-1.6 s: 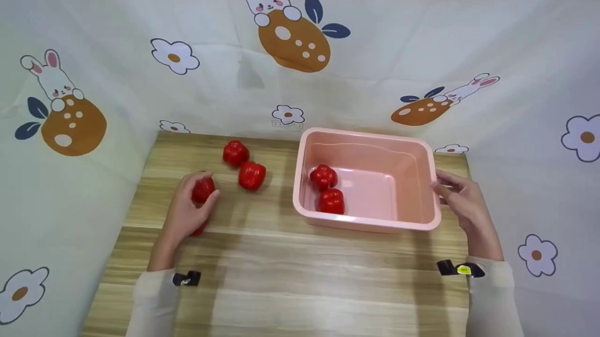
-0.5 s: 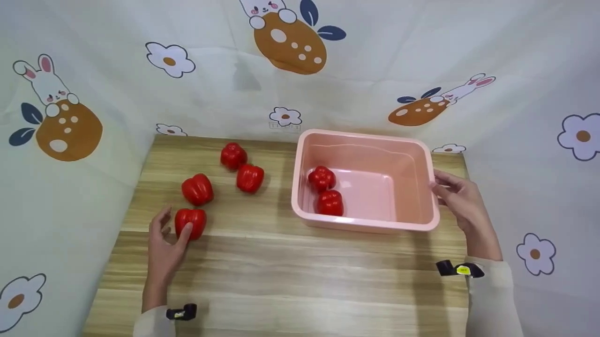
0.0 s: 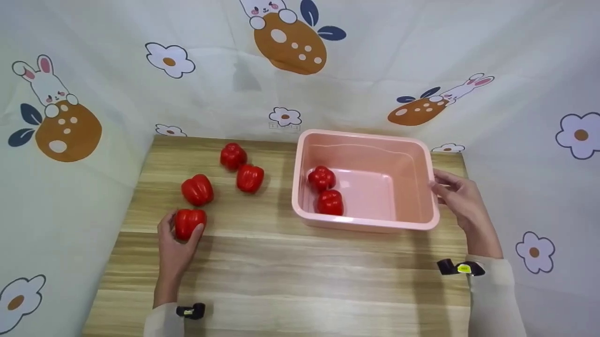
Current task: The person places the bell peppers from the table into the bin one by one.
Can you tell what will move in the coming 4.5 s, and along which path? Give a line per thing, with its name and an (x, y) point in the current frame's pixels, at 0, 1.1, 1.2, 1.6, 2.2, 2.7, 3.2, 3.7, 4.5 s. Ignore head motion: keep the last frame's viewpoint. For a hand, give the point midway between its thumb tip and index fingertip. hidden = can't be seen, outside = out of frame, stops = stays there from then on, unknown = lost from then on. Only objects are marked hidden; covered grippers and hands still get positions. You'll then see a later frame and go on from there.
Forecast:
red bell pepper: (189, 224) (191, 221) (192, 221) (190, 222) (192, 218) (194, 213) (212, 202) (234, 187) (266, 173)
left hand: (186, 219) (195, 215) (194, 215) (192, 216) (193, 211) (197, 205) (216, 194) (239, 180) (273, 166)

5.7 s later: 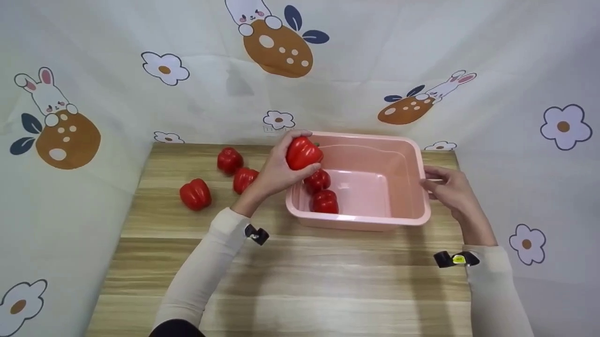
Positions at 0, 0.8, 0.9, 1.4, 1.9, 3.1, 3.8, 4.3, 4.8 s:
red bell pepper: (304, 154) (331, 150) (334, 148) (347, 156) (343, 174) (383, 208) stops
left hand: (313, 151) (341, 150) (343, 151) (354, 162) (360, 161) (287, 163) (248, 172) (226, 191) (205, 202)

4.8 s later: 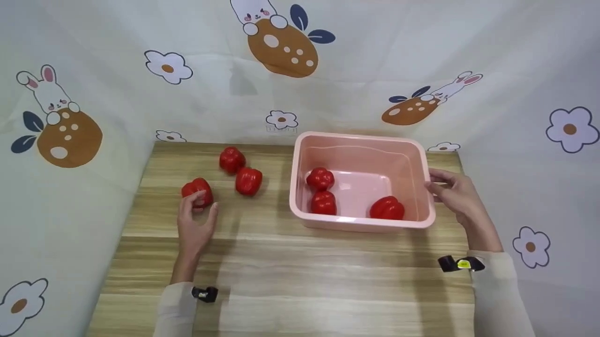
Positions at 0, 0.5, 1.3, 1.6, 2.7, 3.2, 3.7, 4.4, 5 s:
red bell pepper: (197, 192) (197, 192) (197, 192) (195, 192) (196, 190) (195, 191) (199, 189) (211, 185) (225, 171)
left hand: (207, 201) (194, 214) (193, 202) (194, 199) (199, 187) (198, 188) (201, 186) (214, 181) (230, 167)

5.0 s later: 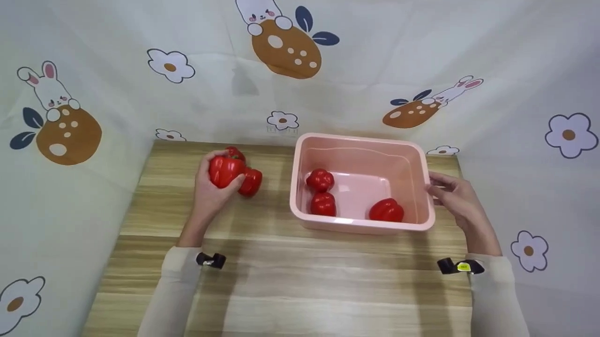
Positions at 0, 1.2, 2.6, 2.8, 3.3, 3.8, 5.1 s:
red bell pepper: (227, 171) (276, 147) (323, 149) (327, 151) (338, 161) (347, 164) (344, 192)
left hand: (231, 167) (282, 144) (332, 150) (337, 154) (349, 166) (357, 168) (272, 161)

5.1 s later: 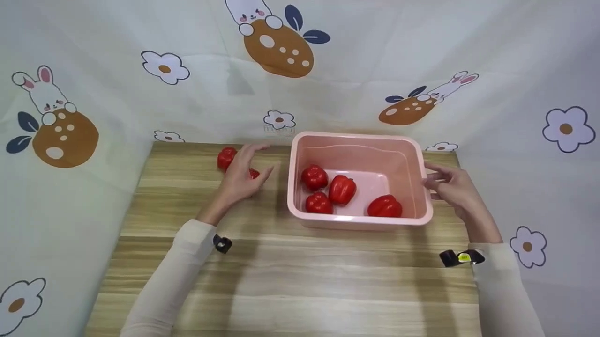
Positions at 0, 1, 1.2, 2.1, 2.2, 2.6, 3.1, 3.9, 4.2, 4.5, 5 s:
red bell pepper: (253, 174) (253, 174) (253, 174) (246, 176) (246, 175) (249, 173) (243, 179) (240, 174) (243, 172) (244, 168) (255, 160)
left hand: (268, 160) (230, 191) (230, 194) (249, 178) (249, 176) (252, 174) (246, 177) (247, 173) (251, 170) (252, 166) (261, 157)

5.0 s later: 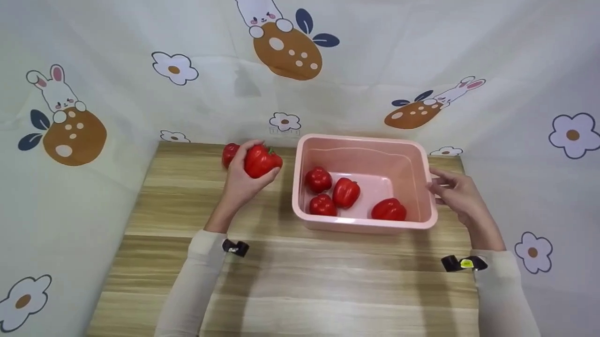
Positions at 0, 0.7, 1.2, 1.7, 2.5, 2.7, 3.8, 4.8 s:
red bell pepper: (262, 161) (286, 151) (297, 143) (314, 142) (331, 149) (334, 149) (359, 208) (359, 208)
left hand: (267, 158) (293, 148) (305, 141) (326, 143) (346, 153) (348, 153) (341, 139) (271, 149)

